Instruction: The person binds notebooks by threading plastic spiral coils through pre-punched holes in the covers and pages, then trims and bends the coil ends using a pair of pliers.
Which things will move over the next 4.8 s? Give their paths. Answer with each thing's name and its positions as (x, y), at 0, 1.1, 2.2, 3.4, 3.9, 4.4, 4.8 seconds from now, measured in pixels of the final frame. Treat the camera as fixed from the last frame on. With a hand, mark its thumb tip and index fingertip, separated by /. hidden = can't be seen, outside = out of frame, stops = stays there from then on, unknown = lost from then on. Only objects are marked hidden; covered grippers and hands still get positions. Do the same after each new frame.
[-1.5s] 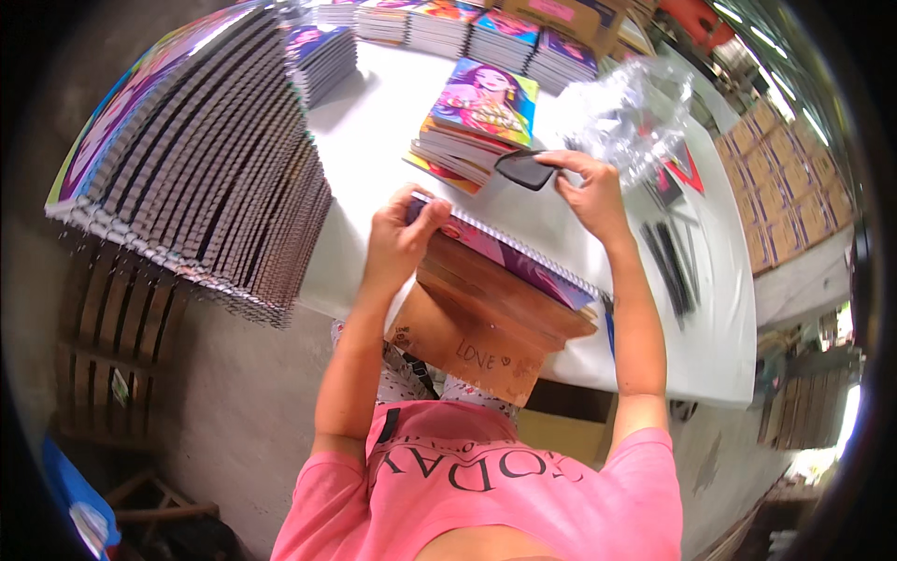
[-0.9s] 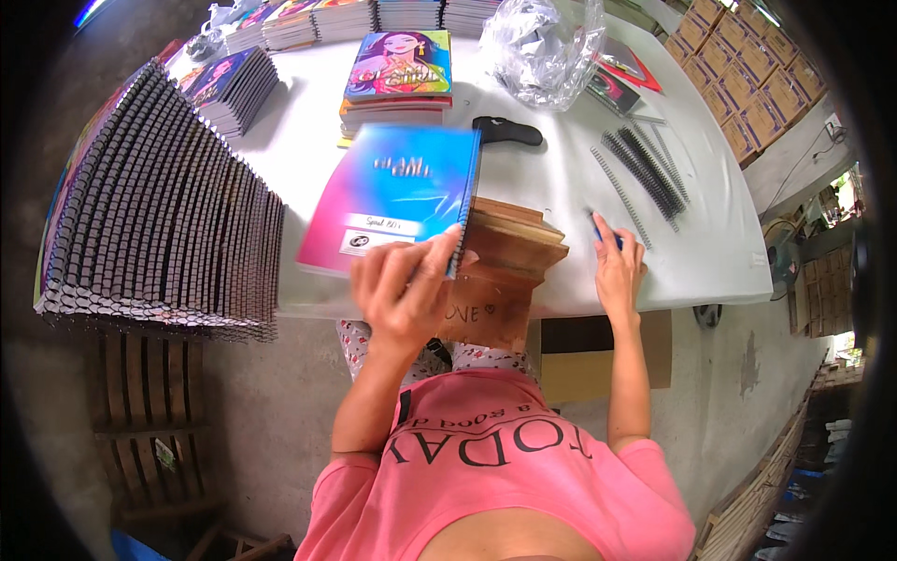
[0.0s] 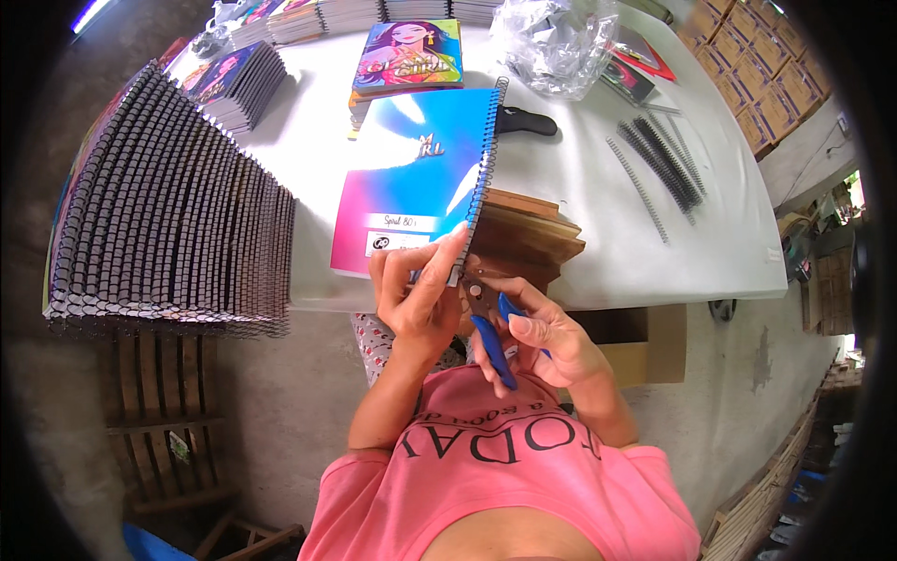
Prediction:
colorful Glam Girl notebook: (418, 182) (162, 102) (71, 197) stops
colorful Glam Girl notebook: (409, 56) (409, 56) (409, 56) (461, 283) (469, 259) (436, 145) (448, 199)
blue-handled pliers: (492, 323) (607, 242) stops
black spiral coil: (638, 189) (638, 189) (638, 189) (638, 189) (638, 189) (638, 189) (628, 172)
right hand: (516, 326)/(476, 293) outside (270, 16)/outside (558, 290)/(584, 247) (530, 292)/(539, 266) (527, 196)/(530, 174) (625, 166)/(635, 152)

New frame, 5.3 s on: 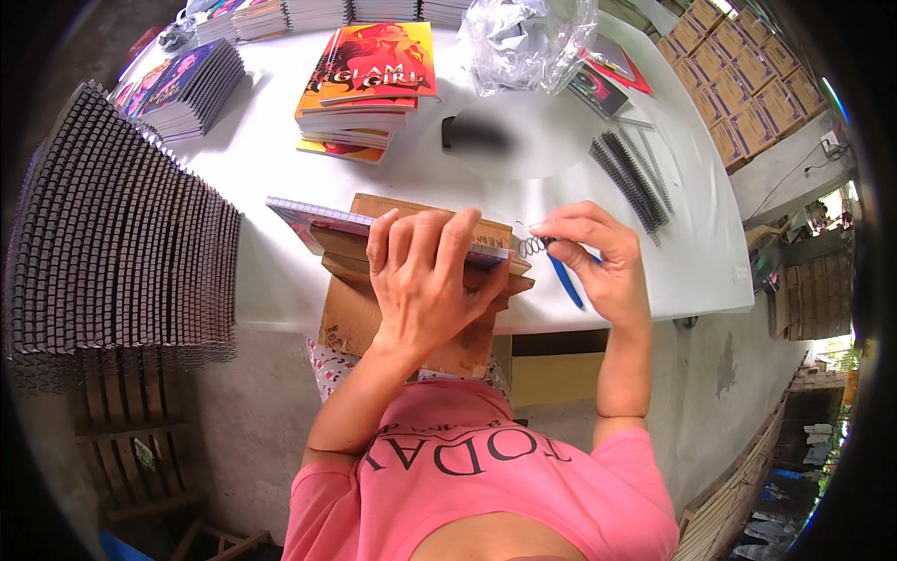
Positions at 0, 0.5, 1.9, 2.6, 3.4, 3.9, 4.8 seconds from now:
colorful Glam Girl notebook: (367, 229) (372, 219) (381, 244) (390, 235) (417, 222) (402, 225) (416, 221)
black rubber pad: (475, 135) (475, 135) (575, 157) (563, 250) (405, 195) (394, 186) (320, 164)
black spiral coil: (540, 245) (543, 246) (533, 294) (539, 300) (475, 267) (465, 246) (402, 223)
left hand: (501, 249)/(470, 215) (503, 251)/(479, 225) (464, 277)/(413, 251) (474, 282)/(424, 213) (419, 246)/(346, 212) (404, 242)/(329, 203) (386, 230)/(293, 177)
right hand: (551, 240)/(540, 220) (533, 257)/(527, 240) (549, 179)/(548, 150) (517, 232)/(502, 229) (456, 195)/(429, 189) (437, 186)/(401, 169) (361, 168)/(330, 162)

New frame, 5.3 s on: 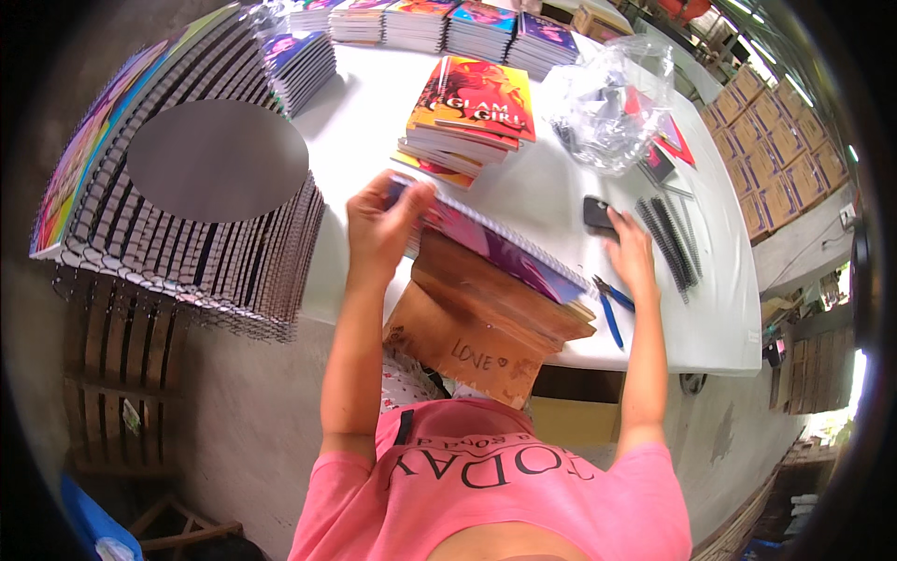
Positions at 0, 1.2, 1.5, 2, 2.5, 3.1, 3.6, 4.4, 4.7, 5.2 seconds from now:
colorful Glam Girl notebook: (491, 244) (483, 236) (487, 233) (436, 167) (429, 48) (101, 93) (56, 187) (75, 147) (81, 149) (92, 121)
blue-handled pliers: (610, 303) (543, 358) (518, 366) (604, 289) (639, 303) stops
black spiral coil: (505, 234) (536, 244) (533, 241) (436, 119) outside hidden hidden (242, 92) (227, 97) (160, 117)
left hand: (406, 182)/(404, 185) (483, 319)/(523, 289) (479, 307)/(501, 282) (348, 199)/(294, 165) unknown
right hand: (607, 239)/(609, 211) (527, 377)/(535, 338) (538, 378)/(514, 348) (597, 290)/(614, 262) (601, 11)/outside outside unknown

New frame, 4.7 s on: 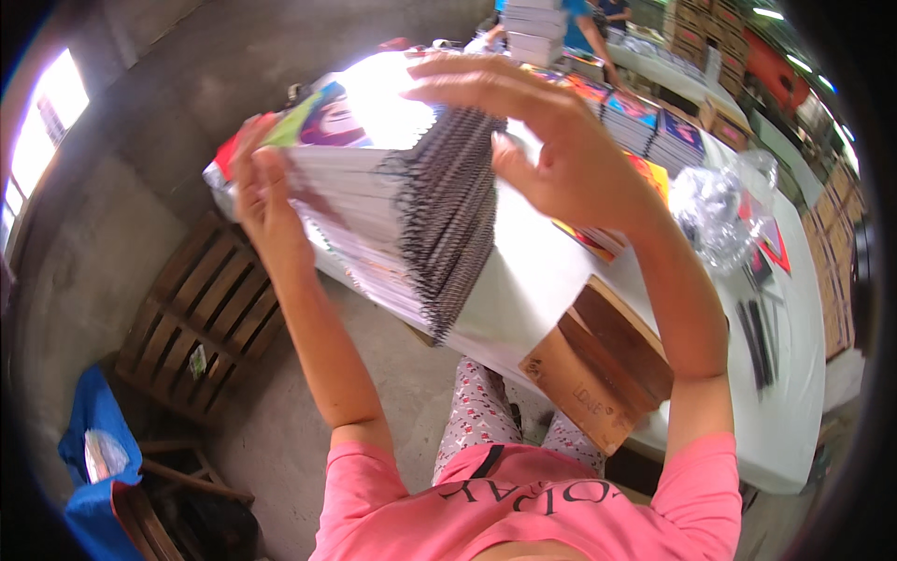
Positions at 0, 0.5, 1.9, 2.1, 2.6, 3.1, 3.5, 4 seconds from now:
colorful Glam Girl notebook: (367, 105) (389, 90) (389, 90) (389, 90) (389, 90) hidden hidden hidden
red-orange Glam Girl notebook: (648, 178) (621, 185) (618, 335) (652, 248) (644, 291) (643, 300) (602, 291) (600, 286)
wooden binding stand marked LOVE: (600, 365) (598, 364) (650, 346) stops
black spiral coil: (446, 126) (379, 118) hidden hidden hidden hidden hidden hidden
black spiral coil: hidden hidden hidden hidden hidden (763, 346) (764, 333) (709, 339)
left hand: (251, 156)/(253, 130) (587, 438)/(608, 418) (546, 338)/(553, 319) (565, 274)/(563, 262) (542, 309)/(545, 289) (604, 300)/(590, 261) (683, 340)/(672, 310) (680, 341)/(671, 314)
right hand: (515, 135)/(442, 88) (645, 202)/(646, 212) (654, 371)/(667, 352) (697, 309)/(710, 282) (679, 330)/(689, 308) (746, 340)/(754, 325) (758, 325)/(755, 303) (708, 340)/(707, 324)

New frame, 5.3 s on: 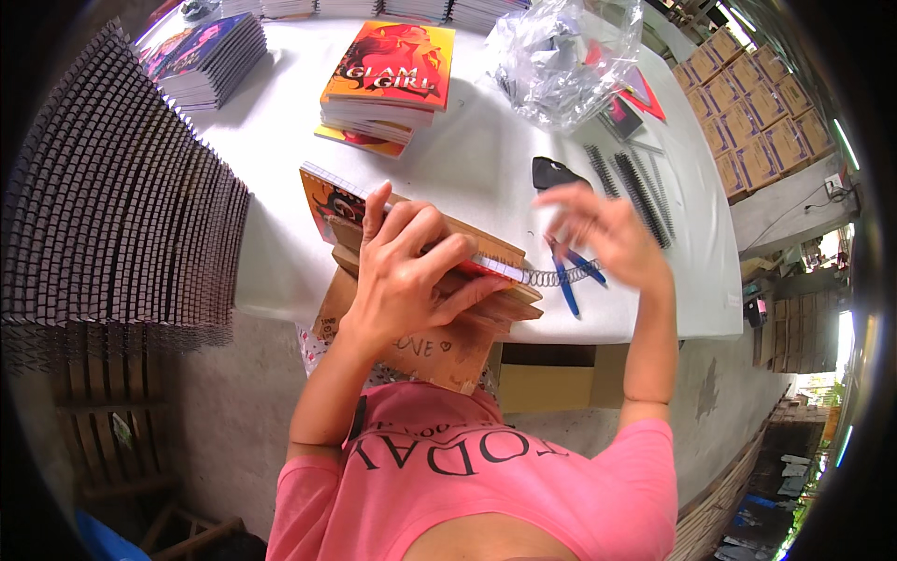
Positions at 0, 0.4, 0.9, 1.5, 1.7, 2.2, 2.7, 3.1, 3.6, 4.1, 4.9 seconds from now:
red-orange Glam Girl notebook: (392, 224) (397, 233) (402, 233) (433, 234) (432, 238) (433, 226) (451, 237) (423, 228) (318, 105) (402, 209) (393, 195)
blue-handled pliers: (572, 271) (572, 271) (572, 271) (572, 271) (572, 271) (572, 271) (572, 271) (572, 271) (566, 267) (495, 367) (577, 301)
black rubber pad: (558, 175) (576, 162) (587, 265) (473, 194) (448, 196) (469, 165) (359, 224) (421, 138) (565, 224) stops
black spiral coil: (558, 276) (558, 276) (564, 302) (538, 269) (532, 262) (487, 235) (469, 237) (451, 216) (399, 149) (480, 233) (405, 202)
left hand: (488, 276)/(460, 247) (503, 286)/(457, 255) (496, 283)/(460, 245) (445, 248)/(392, 205) (441, 244)/(387, 203) (424, 228)/(366, 184) (411, 215)/(326, 173) (378, 197)/(334, 175) (315, 253)/(262, 219) (420, 305)/(443, 277) (334, 234)/(262, 193)
right hand: (567, 225)/(545, 211) (586, 191)/(578, 175) (553, 267)/(553, 267) (516, 208)/(497, 191) (505, 198)/(479, 190) (472, 183)/(438, 165) (419, 176)/(377, 164) (478, 149)/(454, 129) (560, 281)/(574, 253) (471, 384)/(480, 351) (568, 307)/(579, 279)

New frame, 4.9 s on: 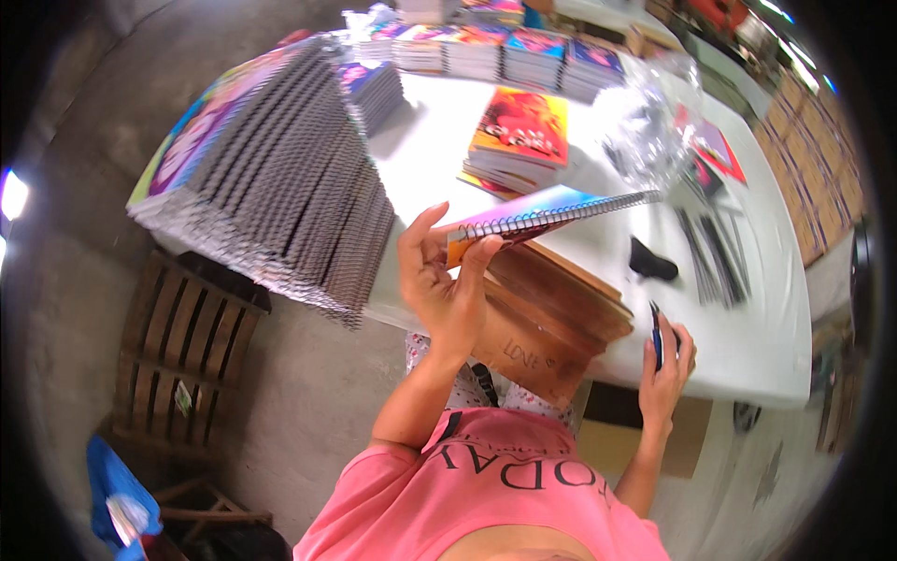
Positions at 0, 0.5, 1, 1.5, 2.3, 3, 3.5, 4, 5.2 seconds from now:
red-orange Glam Girl notebook: (540, 217) (569, 117) (183, 78) (215, 117) (218, 110) stops
red-orange Glam Girl notebook: (523, 125) (523, 125) (523, 125) (523, 125) (542, 129) (546, 168) (542, 314) (559, 237) (520, 225)
black spiral coil: (554, 216) (551, 24) (358, 62) (247, 120) (255, 109) (255, 109) hidden hidden hidden
left hand: (495, 239)/(450, 200) (393, 104)/(371, 77) (99, 124)/(100, 118) (128, 161)/(153, 158) (516, 407)/(543, 395) (467, 257)/(451, 224) (499, 307)/(487, 277) (473, 263)/(469, 243) (616, 265)/(597, 238)
right hand: (651, 343)/(662, 319) (653, 154)/(674, 112) outside (313, 4)/(303, 22) (550, 132)/(566, 145) (556, 231)/(585, 197) (586, 333)/(600, 310) (622, 292)/(637, 270) (718, 240)/(720, 215)

